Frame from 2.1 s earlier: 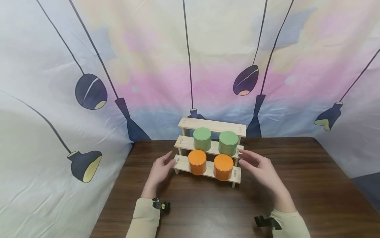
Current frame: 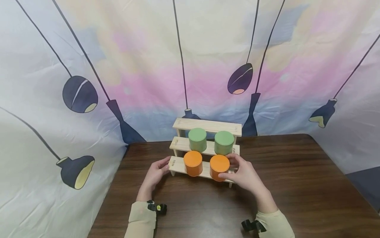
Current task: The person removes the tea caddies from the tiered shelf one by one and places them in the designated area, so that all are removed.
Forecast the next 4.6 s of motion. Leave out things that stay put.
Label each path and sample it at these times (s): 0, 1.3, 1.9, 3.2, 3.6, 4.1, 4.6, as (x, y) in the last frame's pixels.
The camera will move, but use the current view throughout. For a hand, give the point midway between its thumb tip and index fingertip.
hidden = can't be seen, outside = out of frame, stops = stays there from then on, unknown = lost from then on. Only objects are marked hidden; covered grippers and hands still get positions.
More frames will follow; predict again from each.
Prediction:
orange cylindrical tea caddy: (220, 167) (220, 169) (221, 170) (235, 164) (244, 164) (254, 162) (257, 162)
right hand: (217, 167) (216, 167) (217, 168) (233, 162) (243, 160) (253, 159) (256, 158)

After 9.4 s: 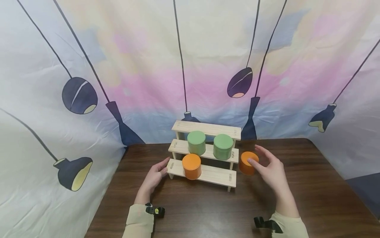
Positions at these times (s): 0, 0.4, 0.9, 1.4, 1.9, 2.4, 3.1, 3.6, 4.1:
right hand: (248, 152) (241, 154) (233, 157) (228, 160) (224, 162) (215, 166) (193, 165) (190, 165) (188, 164)

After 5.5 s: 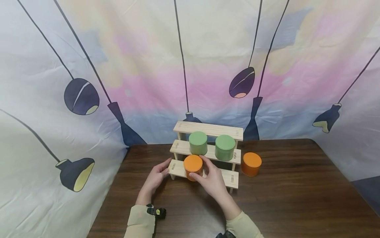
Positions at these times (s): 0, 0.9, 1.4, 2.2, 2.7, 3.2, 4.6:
orange cylindrical tea caddy: (194, 167) (194, 168) (194, 167) (193, 168) (194, 168) (194, 168) (207, 167)
right hand: (190, 165) (189, 165) (189, 165) (189, 165) (189, 166) (190, 166) (205, 165)

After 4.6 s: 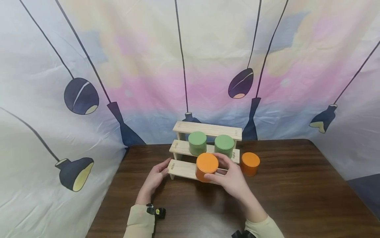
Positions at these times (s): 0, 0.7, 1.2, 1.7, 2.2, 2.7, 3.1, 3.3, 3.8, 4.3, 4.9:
orange cylindrical tea caddy: (207, 167) (254, 157) (269, 153) (274, 156) (271, 159) (269, 161) stops
right hand: (204, 165) (253, 153) (270, 150) (274, 152) (271, 156) (269, 158) (269, 159) (269, 160) (269, 161) (269, 161) (271, 156)

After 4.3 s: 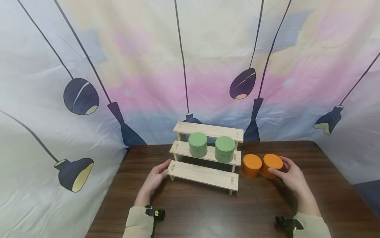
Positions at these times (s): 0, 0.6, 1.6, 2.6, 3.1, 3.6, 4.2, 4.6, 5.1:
left hand: (165, 165) (165, 165) (164, 146) (170, 144) stops
right hand: (271, 163) (273, 159) (243, 145) (224, 146) stops

